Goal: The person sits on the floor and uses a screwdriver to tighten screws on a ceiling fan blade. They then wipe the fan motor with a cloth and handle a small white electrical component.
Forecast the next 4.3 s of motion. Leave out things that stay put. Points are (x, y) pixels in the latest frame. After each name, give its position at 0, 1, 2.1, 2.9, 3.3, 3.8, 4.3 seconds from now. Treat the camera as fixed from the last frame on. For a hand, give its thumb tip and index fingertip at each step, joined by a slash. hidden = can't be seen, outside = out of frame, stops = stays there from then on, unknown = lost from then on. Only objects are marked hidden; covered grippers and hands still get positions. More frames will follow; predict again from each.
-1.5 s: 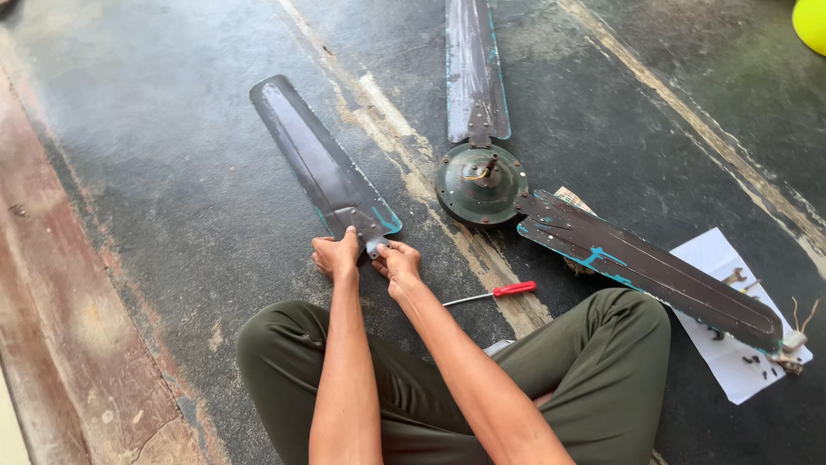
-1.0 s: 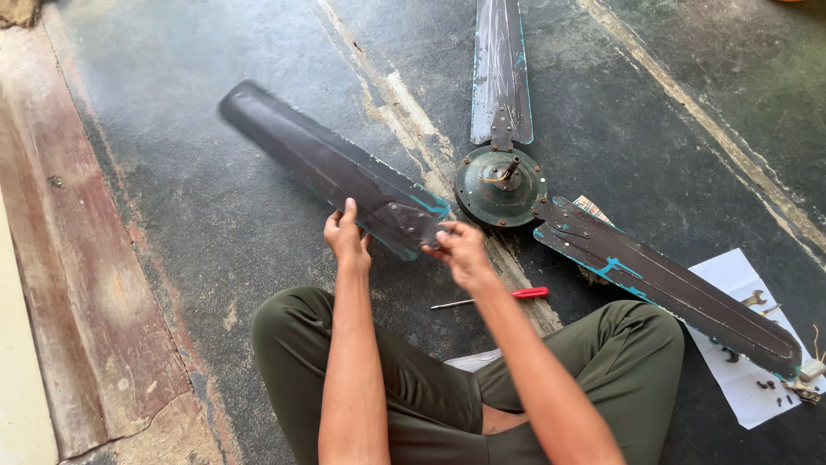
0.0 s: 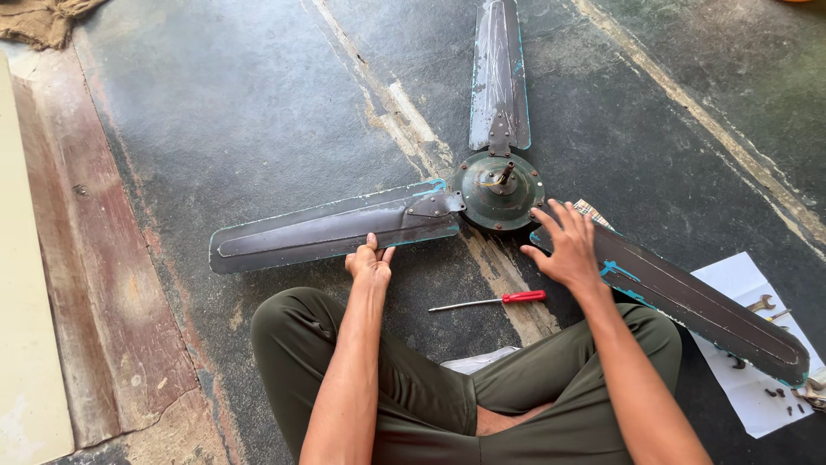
dark brown fan blade: (336, 227) (342, 249) (345, 251) (354, 252) (353, 250) (378, 230) (378, 230)
left hand: (372, 235)/(368, 237) (375, 254)/(371, 255) (378, 255)/(374, 259) (381, 255)/(381, 259) (382, 255)/(389, 257) (404, 254)/(408, 261) (650, 281)/(645, 271)
right hand: (522, 250)/(535, 210) (534, 250)/(539, 225) (532, 249)/(537, 228) (531, 247)/(540, 226) (538, 240)/(549, 224) (543, 235)/(552, 217) (712, 302)/(718, 289)

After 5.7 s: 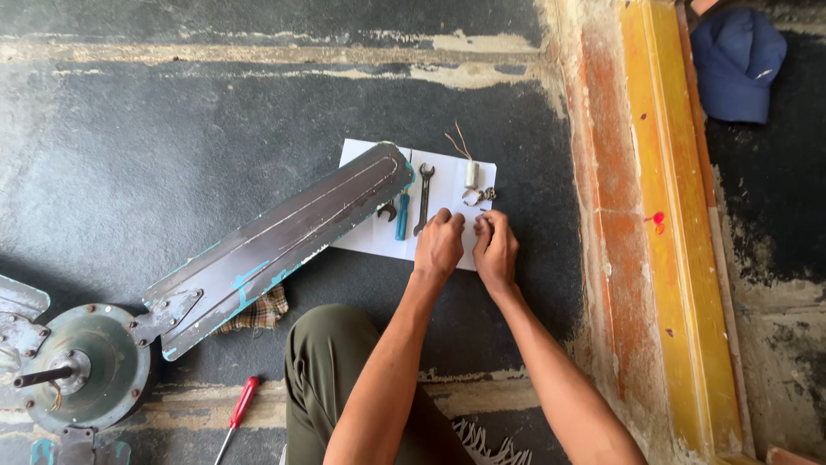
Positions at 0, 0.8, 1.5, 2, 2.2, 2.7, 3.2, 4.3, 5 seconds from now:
dark brown fan blade: (77, 452) (77, 452) (77, 452) (77, 452) outside outside outside outside outside
ceiling fan motor with attached blades: (85, 368) (85, 368) (85, 368) (85, 368) (85, 368) (85, 368) (97, 354) (67, 382) outside
small dark screw: (480, 222) (368, 270) (196, 438) (194, 447) (197, 444) (148, 408) (197, 326) (203, 340) (45, 425)
small dark screw: (454, 216) (234, 381) outside (169, 460) stops
left hand: (460, 227)/(459, 227) (233, 393)/(228, 384) outside outside outside outside outside outside outside
right hand: (485, 222)/(485, 215) (367, 270)/(370, 263) (200, 437)/(193, 433) (198, 446)/(190, 442) (202, 445)/(196, 440) (157, 410)/(153, 410) (197, 326)/(196, 319) (202, 341)/(203, 333) (57, 422)/(46, 421)

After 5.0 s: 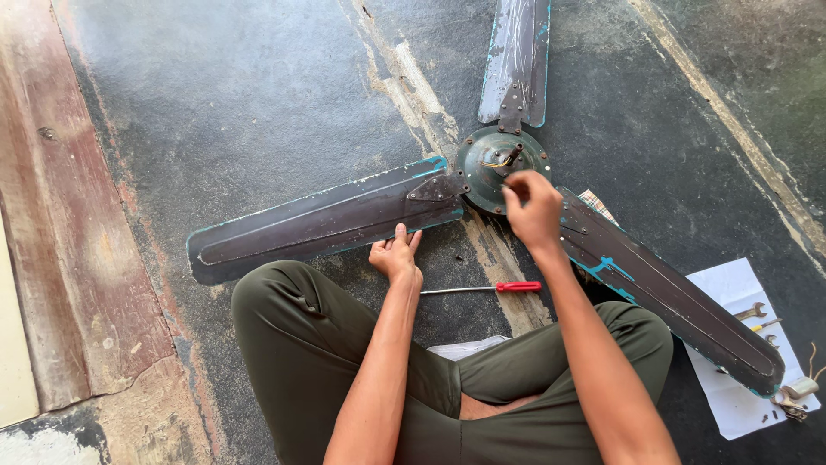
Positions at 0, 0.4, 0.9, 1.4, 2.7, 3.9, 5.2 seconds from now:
small dark screw: (506, 183) (463, 170) stops
right hand: (509, 189)/(511, 183) (466, 170)/(463, 163) (461, 168)/(459, 168) (456, 171)/(464, 169) (459, 178)/(459, 163) (460, 172)/(459, 165) (457, 171)/(461, 166)

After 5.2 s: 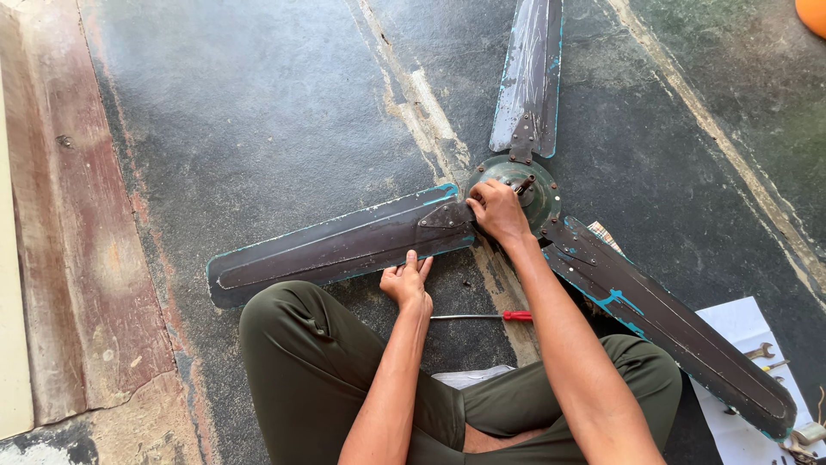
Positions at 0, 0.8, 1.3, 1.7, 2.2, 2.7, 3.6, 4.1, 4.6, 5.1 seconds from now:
small dark screw: (467, 284) (467, 284) (467, 284) (463, 283) (489, 227) (477, 215) stops
right hand: (468, 200)/(472, 195) (468, 199)/(470, 196) (488, 208)/(484, 200) (462, 288)/(461, 275) (492, 232)/(489, 225) (481, 214)/(480, 209) stops

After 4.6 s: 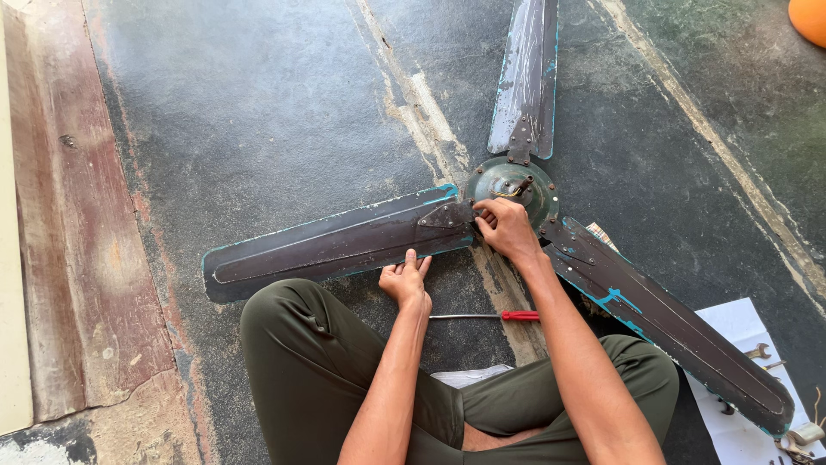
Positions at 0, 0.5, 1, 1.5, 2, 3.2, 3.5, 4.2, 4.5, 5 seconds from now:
red-handled screwdriver: (487, 316) (487, 316) (487, 316) (487, 316) (492, 321) (528, 184) (519, 176) stops
right hand: (478, 218)/(477, 209) (479, 217)/(478, 207) (481, 217)/(479, 207) (502, 239)/(498, 230) (523, 329)/(524, 311) (554, 164)/(570, 128) (536, 160)/(554, 129) (523, 156)/(550, 130) stops

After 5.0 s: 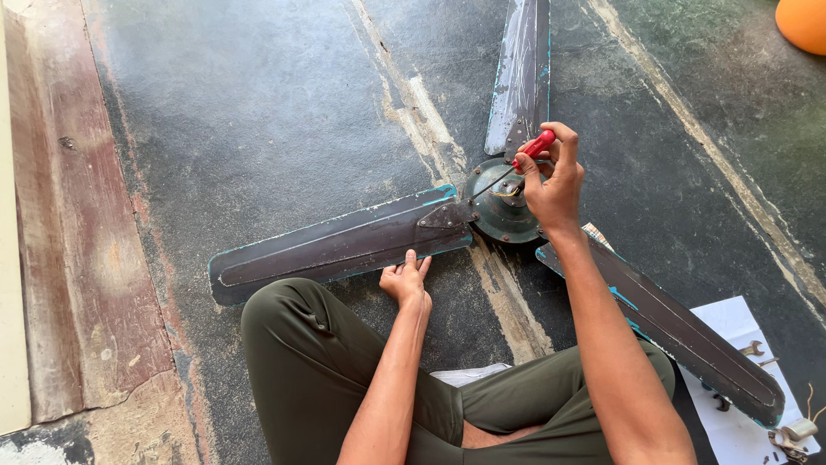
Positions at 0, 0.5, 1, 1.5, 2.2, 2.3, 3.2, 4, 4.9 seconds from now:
red-handled screwdriver: (514, 165) (512, 166) (512, 167) (508, 167) (499, 170) (500, 168) (493, 167) (495, 171) (490, 166)
right hand: (517, 152)/(541, 127) (514, 152)/(538, 128) (514, 154)/(538, 128) (511, 154)/(534, 129) (505, 156)/(512, 123) (508, 153)/(510, 121) (499, 150)/(501, 115) (490, 149)/(499, 124) (492, 153)/(501, 113)

